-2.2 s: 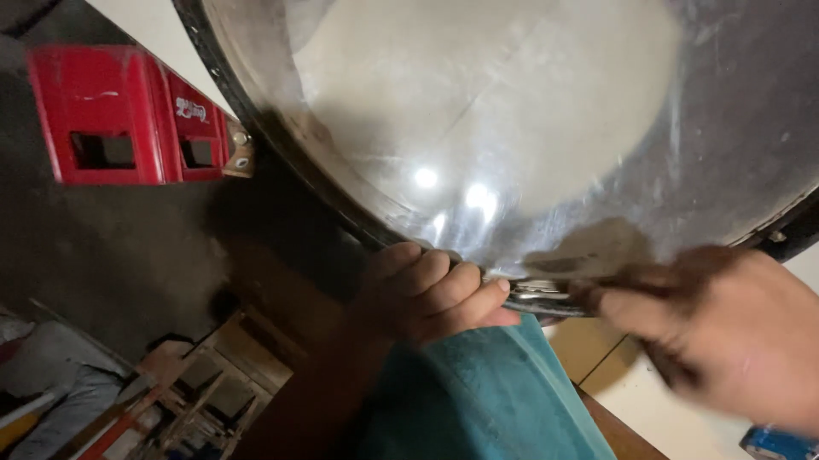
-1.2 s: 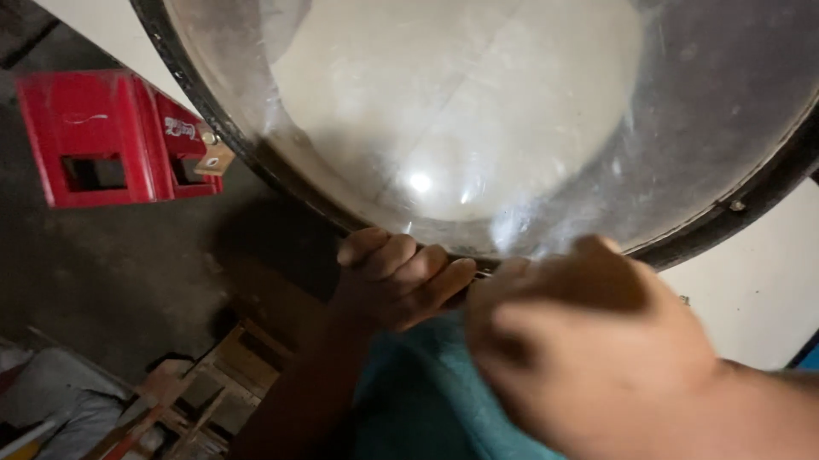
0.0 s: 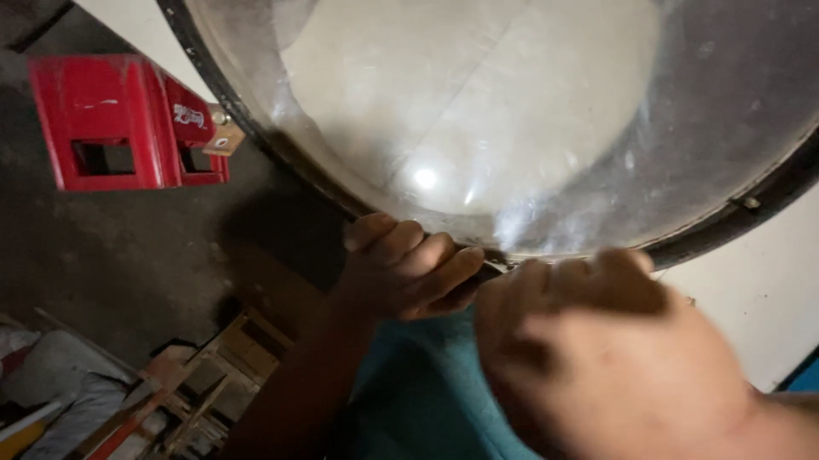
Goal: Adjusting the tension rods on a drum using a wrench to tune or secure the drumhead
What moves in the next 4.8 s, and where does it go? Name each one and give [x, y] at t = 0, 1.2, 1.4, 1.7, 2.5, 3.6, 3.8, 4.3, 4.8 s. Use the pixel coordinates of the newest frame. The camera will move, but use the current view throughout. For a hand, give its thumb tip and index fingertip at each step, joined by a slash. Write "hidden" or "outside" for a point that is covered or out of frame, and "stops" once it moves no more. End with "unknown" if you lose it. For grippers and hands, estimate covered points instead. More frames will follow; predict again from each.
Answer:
drum with clear head and black rim: [493, 89] [488, 74] [491, 74] [493, 85] [512, 99] [514, 109] [508, 112] [508, 104] [514, 88]
silver combination wrench: [504, 267] [550, 274] [539, 277] [498, 268] [564, 262] [579, 257] [560, 265] [519, 265] [569, 260]
right hand: [590, 268]/[576, 272] [584, 341]/[578, 265] [621, 312]/[567, 273] [574, 312]/[549, 296] [642, 283]/[590, 283] [629, 255]/[596, 270] [614, 299]/[586, 293] [560, 311]/[575, 299] [616, 273]/[575, 278]

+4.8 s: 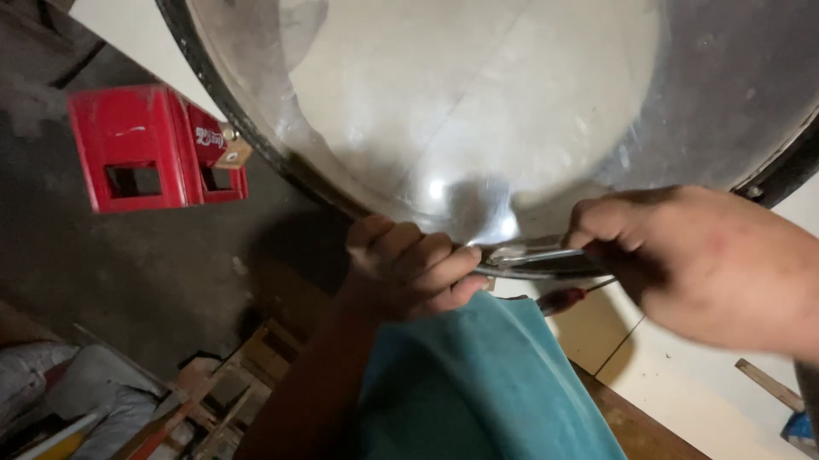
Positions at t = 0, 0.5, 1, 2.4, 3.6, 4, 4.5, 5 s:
drum with clear head and black rim: [499, 89] [474, 67] [472, 65] [453, 72] [560, 65] [660, 55] outside outside
silver combination wrench: [566, 253] [563, 250] [561, 248] [566, 251] hidden [579, 257] [520, 209] [504, 227]
left hand: [481, 270]/[474, 255] [476, 275]/[469, 248] [480, 278]/[469, 248] [479, 279]/[469, 247] [516, 303]/[543, 263] [550, 307]/[534, 299] [516, 254]/[491, 240] [525, 264]/[506, 235]
right hand: [612, 263]/[572, 271] [549, 298]/[538, 281] [602, 247]/[601, 257] [606, 262]/[580, 249] [617, 319]/[547, 295] [730, 332]/[741, 306] [628, 292]/[640, 282] [562, 302]/[576, 295]

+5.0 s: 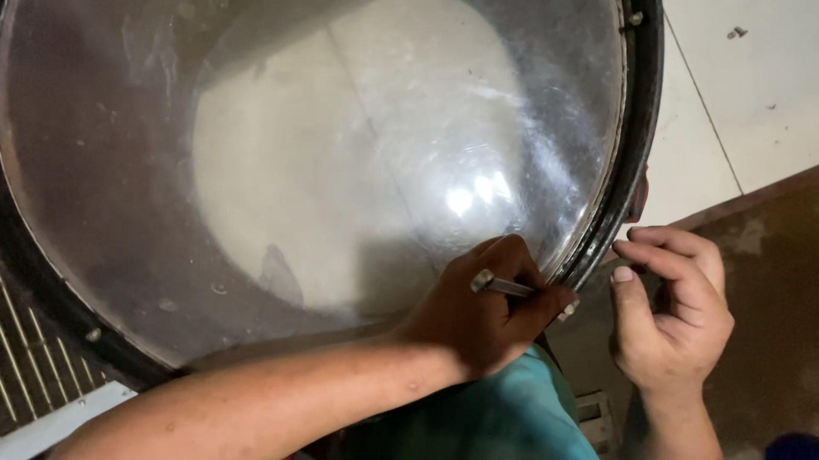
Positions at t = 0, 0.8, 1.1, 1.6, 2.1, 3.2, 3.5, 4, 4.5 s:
drum with clear head and black rim: [314, 147] [352, 148] [359, 150] [326, 144] [334, 150] [332, 167] [331, 167] [328, 168] [336, 173]
silver combination wrench: [520, 290] [585, 338] [653, 205] [471, 278] [479, 328] [526, 378] [616, 248] [500, 336] [494, 382]
left hand: [564, 297]/[528, 291] [612, 313]/[553, 334] [670, 248]/[584, 301] [517, 286]/[509, 301] [503, 330]/[506, 326] [541, 333]/[516, 343] [553, 305]/[567, 301] [480, 349]/[512, 293] [526, 329]/[516, 344]
right hand: [625, 264]/[626, 248] [609, 353]/[611, 285] [577, 333]/[570, 299] [562, 328]/[562, 293] [561, 323]/[569, 298] [568, 325]/[566, 297] [565, 322]/[564, 309] [563, 327]/[564, 299] [564, 327]/[565, 299]

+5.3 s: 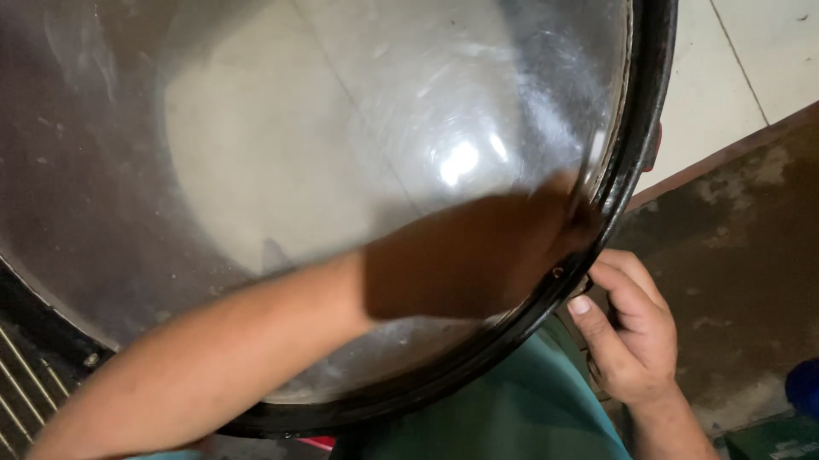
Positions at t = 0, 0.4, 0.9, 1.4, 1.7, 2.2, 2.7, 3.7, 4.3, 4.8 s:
silver combination wrench: [586, 185] [496, 373] [528, 365] [560, 166] [491, 369] [580, 337] [514, 353] [516, 337] [499, 374] [623, 241]
left hand: [561, 250]/[567, 250] [529, 314]/[514, 331] [543, 311]/[527, 324] [570, 216]/[558, 241] [513, 321]/[509, 336] [548, 312]/[556, 308] [519, 312]/[533, 310] [507, 296]/[539, 290] [509, 308]/[510, 326] [562, 280]/[584, 274]

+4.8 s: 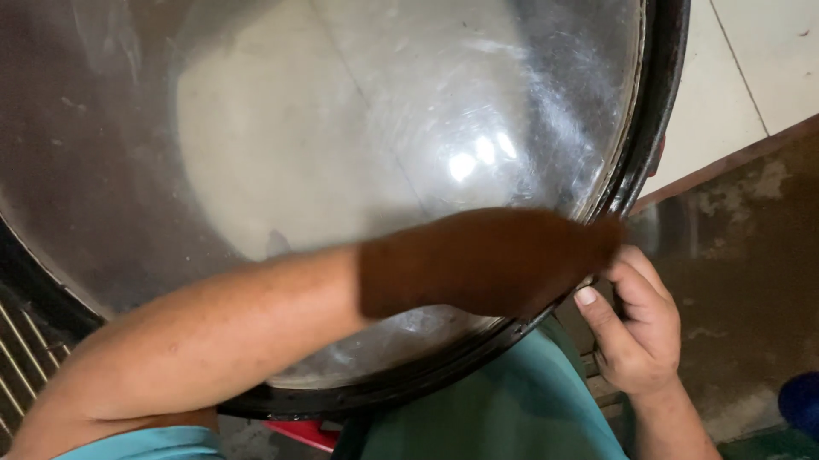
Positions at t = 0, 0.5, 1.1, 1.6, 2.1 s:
drum with clear head and black rim: [320, 147] [318, 150] [319, 154] [321, 160] [296, 172]
silver combination wrench: [633, 233] [514, 338] [537, 344] [582, 158] [635, 327]
left hand: [573, 269]/[594, 264] [519, 312]/[540, 313] [553, 310]/[549, 310] [557, 264]/[565, 241] [544, 314]/[548, 327]
right hand: [584, 292]/[583, 267] [585, 293]/[587, 264] [588, 294]/[590, 266] [586, 290]/[585, 264] [646, 402]/[649, 287]

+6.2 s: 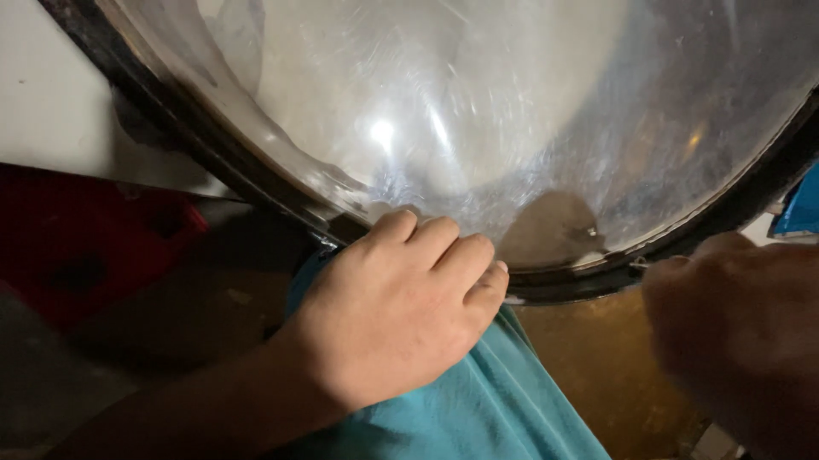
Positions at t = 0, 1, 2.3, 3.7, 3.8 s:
drum with clear head and black rim: [448, 109] outside outside outside outside
silver combination wrench: hidden [730, 269] [694, 330] [716, 249] [746, 265]
left hand: [464, 266]/[478, 267] [631, 263]/[640, 283] [645, 250]/[627, 250] [714, 271]/[708, 251] [746, 282]/[738, 267]

